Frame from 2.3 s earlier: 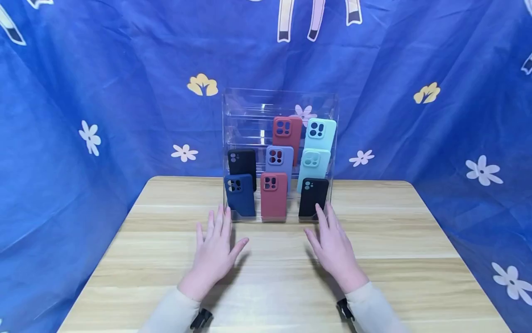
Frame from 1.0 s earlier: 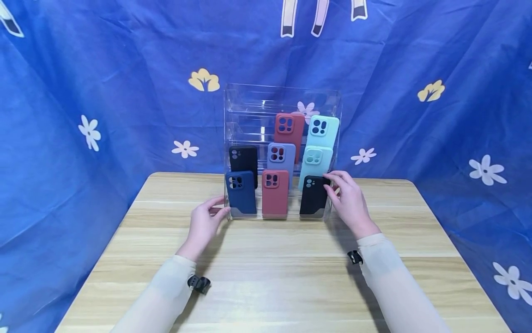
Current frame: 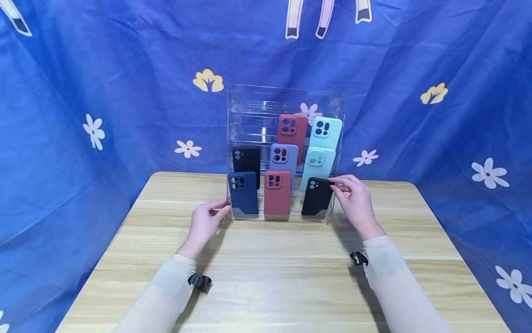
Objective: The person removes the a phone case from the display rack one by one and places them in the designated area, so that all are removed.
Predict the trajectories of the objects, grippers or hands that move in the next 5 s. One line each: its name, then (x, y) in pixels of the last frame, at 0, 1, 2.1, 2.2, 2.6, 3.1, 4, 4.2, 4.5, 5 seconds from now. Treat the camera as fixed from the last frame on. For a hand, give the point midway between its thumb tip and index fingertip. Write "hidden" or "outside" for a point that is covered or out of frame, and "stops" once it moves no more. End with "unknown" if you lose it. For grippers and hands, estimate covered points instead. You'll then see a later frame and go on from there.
black phone case: (318, 197) (308, 194) (260, 241) (256, 243) (252, 246) (244, 250) (242, 256) stops
right hand: (318, 182) (309, 181) (261, 217) (255, 220) (250, 221) (241, 224) (238, 230) (238, 230) (240, 228) (254, 208)

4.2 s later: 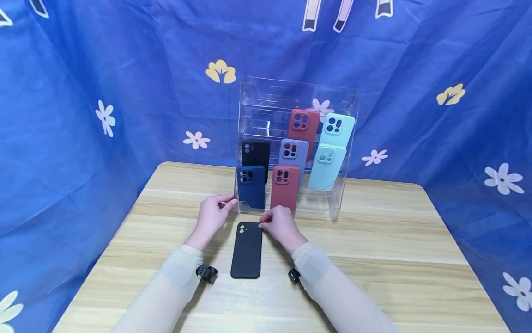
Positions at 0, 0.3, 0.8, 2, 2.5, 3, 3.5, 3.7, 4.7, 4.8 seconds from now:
right hand: (245, 224) (247, 223) (261, 203) (283, 172) (283, 170) (284, 171) stops

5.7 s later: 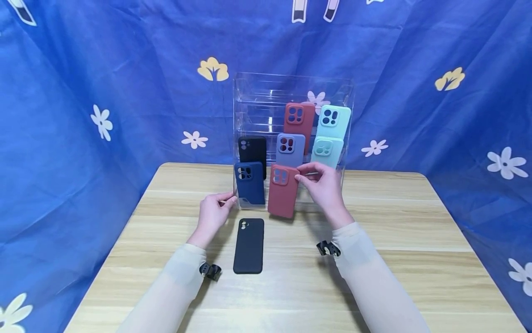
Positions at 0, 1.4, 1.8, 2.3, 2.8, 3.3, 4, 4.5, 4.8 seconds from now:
red phone case: (283, 191) (280, 230) (279, 234) (278, 238) (278, 241) stops
right hand: (283, 172) (277, 204) (276, 208) (275, 212) (274, 216) (274, 218) (275, 219) (271, 211) (269, 204)

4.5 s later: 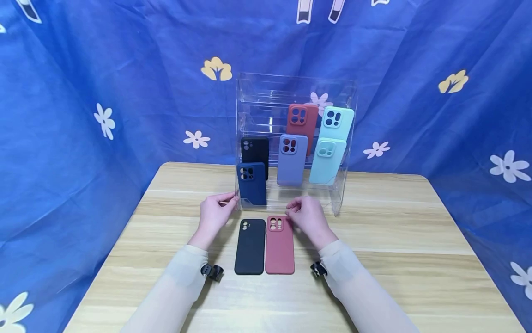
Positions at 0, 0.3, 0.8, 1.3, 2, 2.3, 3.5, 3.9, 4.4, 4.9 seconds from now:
navy blue phone case: (251, 184) (251, 184) (251, 184) (251, 184) (252, 185) (252, 185) (258, 185) (260, 183) (268, 180) (281, 189)
right hand: (273, 212) (270, 205) (257, 183) (250, 166) (246, 167) (247, 167) (256, 170) (259, 169) (269, 166) (284, 173)

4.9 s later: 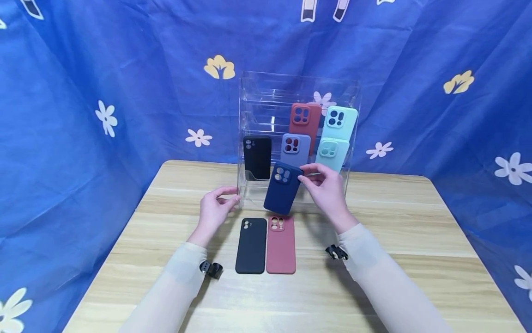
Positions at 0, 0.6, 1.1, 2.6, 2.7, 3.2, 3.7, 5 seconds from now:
navy blue phone case: (283, 189) (300, 204) (312, 223) (311, 244) stops
right hand: (286, 172) (305, 183) (315, 199) (308, 222) (308, 222) (308, 221) (314, 189) (332, 143)

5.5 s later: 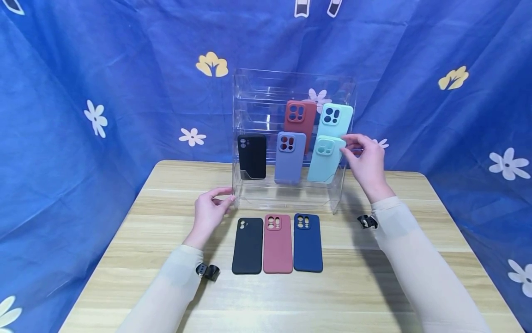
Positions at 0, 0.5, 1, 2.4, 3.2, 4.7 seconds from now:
light turquoise phone case: (327, 159) (326, 159) (328, 155) (336, 189) (341, 225) (341, 243)
right hand: (329, 141) (328, 143) (335, 140) (340, 166) (339, 201) (334, 219)

